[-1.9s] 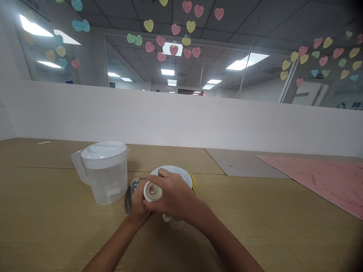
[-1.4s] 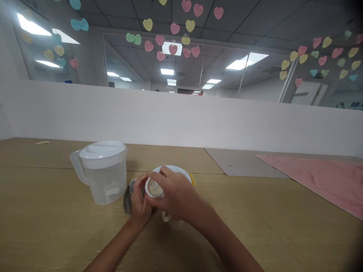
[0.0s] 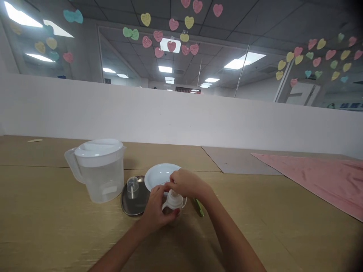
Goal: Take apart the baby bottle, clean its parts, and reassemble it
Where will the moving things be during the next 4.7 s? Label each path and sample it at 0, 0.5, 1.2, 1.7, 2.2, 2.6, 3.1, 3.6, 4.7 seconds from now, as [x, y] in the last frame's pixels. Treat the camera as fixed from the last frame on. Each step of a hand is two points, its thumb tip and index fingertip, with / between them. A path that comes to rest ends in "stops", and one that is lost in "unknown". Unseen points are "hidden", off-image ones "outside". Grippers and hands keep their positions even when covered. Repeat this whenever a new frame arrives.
clear dome bottle cap: [133, 187] [133, 187] [133, 187] [144, 183] [155, 179] [175, 174] [175, 189] [173, 191] [178, 171]
left hand: [176, 209]/[172, 190] [176, 209]/[171, 184] [151, 185]/[154, 172] [134, 185]/[139, 170] [154, 188]/[148, 186] [179, 214]/[167, 178] [177, 209]/[172, 183] [179, 210]/[176, 197] [180, 211]/[177, 195]
right hand: [169, 185]/[175, 190] [173, 200]/[172, 189] [164, 195]/[171, 183] [167, 183]/[172, 176] [162, 183]/[149, 174] [175, 188]/[169, 166] [179, 198]/[170, 187] [176, 201]/[170, 187] [178, 177]/[176, 168]

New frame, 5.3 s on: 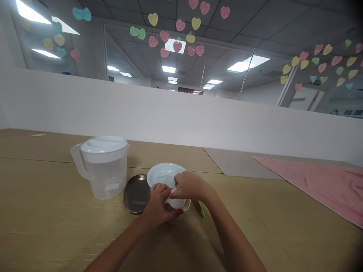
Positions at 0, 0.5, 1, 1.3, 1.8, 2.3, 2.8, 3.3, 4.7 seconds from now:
white screw collar ring: [177, 201] [177, 199] [180, 178] [185, 159] [169, 174] [179, 166] [157, 182] [158, 183] [164, 187]
clear silicone nipple: [177, 193] [177, 193] [182, 173] [187, 155] [170, 169] [181, 162] [161, 176] [165, 170] hidden
bottle straw with white weight: hidden hidden hidden [177, 172] [169, 183] [175, 180] hidden hidden [167, 180]
translucent lidded pitcher: [106, 167] [106, 167] [106, 167] [106, 167] [106, 167] [106, 167] [106, 167] [106, 167] [115, 162]
left hand: [181, 211]/[178, 199] [181, 212]/[178, 193] [181, 211]/[176, 189] [175, 200]/[172, 180] [170, 194]/[172, 190] [165, 190]/[169, 185] [161, 186]/[157, 173] [160, 189]/[156, 175] [132, 170]/[105, 158]
right hand: [173, 195]/[179, 193] [174, 185]/[182, 186] [188, 172]/[181, 172] [190, 155]/[188, 152] [173, 166]/[174, 168] [182, 160]/[182, 162] [156, 175]/[161, 175] [165, 162]/[163, 171] [174, 206]/[166, 184]

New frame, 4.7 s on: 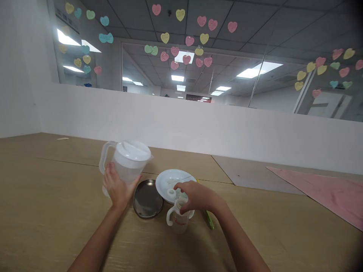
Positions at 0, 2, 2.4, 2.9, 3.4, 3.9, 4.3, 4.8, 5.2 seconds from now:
bottle straw with white weight: [172, 184] [172, 184] [176, 184] [179, 183] [184, 165] [184, 166] [188, 167] [182, 160] [185, 162]
translucent lidded pitcher: [128, 166] hidden [120, 171] stops
yellow sponge brush with green handle: [208, 216] [203, 201] [202, 195] [203, 196] [208, 174] [202, 181] [198, 182] [190, 188] [205, 177]
right hand: [182, 213]/[174, 190] [201, 204]/[205, 208] [205, 203]/[203, 204] [204, 203]/[202, 205] [211, 188]/[208, 180] [204, 193]/[198, 186] [202, 192]/[201, 199] [198, 197]/[198, 199] [207, 189]/[205, 196]

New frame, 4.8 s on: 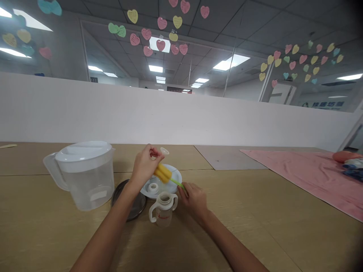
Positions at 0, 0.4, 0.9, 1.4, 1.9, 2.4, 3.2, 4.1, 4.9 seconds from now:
bottle straw with white weight: [160, 153] [162, 155] [170, 172] [161, 189] [164, 204] [164, 204] [163, 181] [121, 196] [127, 199]
yellow sponge brush with green handle: [172, 180] [187, 167] [189, 167] [188, 167] [185, 168] [184, 168] [184, 169] stops
left hand: [163, 155]/[158, 154] [167, 155]/[158, 154] [175, 169]/[168, 163] [157, 182]/[160, 182] [160, 187]/[165, 176] [162, 192]/[170, 178] [171, 188]/[173, 181] [133, 178]/[132, 178] [158, 181]/[159, 178]
right hand: [181, 187]/[182, 189] [189, 178]/[189, 184] [192, 175]/[190, 182] [191, 175]/[190, 183] [189, 177]/[188, 185] [189, 178]/[188, 186] stops

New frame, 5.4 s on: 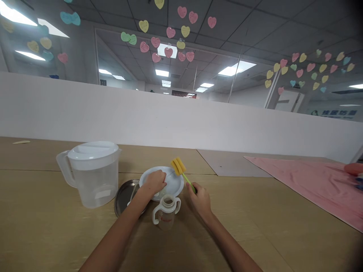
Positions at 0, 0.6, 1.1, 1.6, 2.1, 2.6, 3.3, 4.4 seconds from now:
clear silicone nipple: hidden hidden hidden hidden hidden hidden [160, 169] [138, 206]
clear dome bottle cap: [163, 184] [162, 164] [164, 167] [165, 173] [127, 187] hidden hidden hidden
yellow sponge brush with green handle: [184, 175] [180, 178] [178, 181] [177, 183] [179, 180] [179, 178] [178, 180] [181, 178]
left hand: [166, 182]/[165, 185] [164, 160]/[166, 159] [165, 157]/[166, 160] [171, 173]/[174, 167] [128, 185]/[141, 172] [143, 180]/[150, 170] [162, 175]/[163, 172] [140, 196]/[141, 190]
right hand: [189, 183]/[189, 191] [186, 187]/[187, 192] [185, 189]/[185, 192] [185, 191]/[184, 194] [187, 187]/[187, 190] stops

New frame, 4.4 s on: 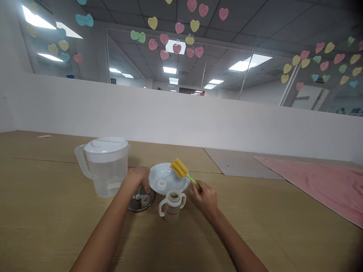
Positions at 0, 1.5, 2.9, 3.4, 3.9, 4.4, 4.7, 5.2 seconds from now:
baby bottle body with white handles: [172, 207] [172, 207] [168, 164] [163, 162] [164, 154] [170, 176] [179, 208] [177, 211]
white screw collar ring: [162, 184] [143, 187] [146, 200] stops
yellow sponge brush with green handle: [187, 175] [189, 175] [192, 170] [179, 176] [180, 173] [196, 180] [194, 180] [200, 198]
left hand: [147, 190]/[148, 185] [140, 191]/[140, 187] [171, 171]/[174, 158] [163, 165]/[172, 159] [172, 160]/[177, 159] [176, 176]/[169, 158] [184, 211]/[179, 184] [181, 217]/[179, 188]
right hand: [193, 185]/[194, 188] [195, 184]/[195, 186] [199, 185]/[197, 182] [189, 189]/[186, 185] [191, 187]/[189, 183] [202, 186]/[200, 188] [199, 189]/[199, 189] [187, 174]/[185, 175]

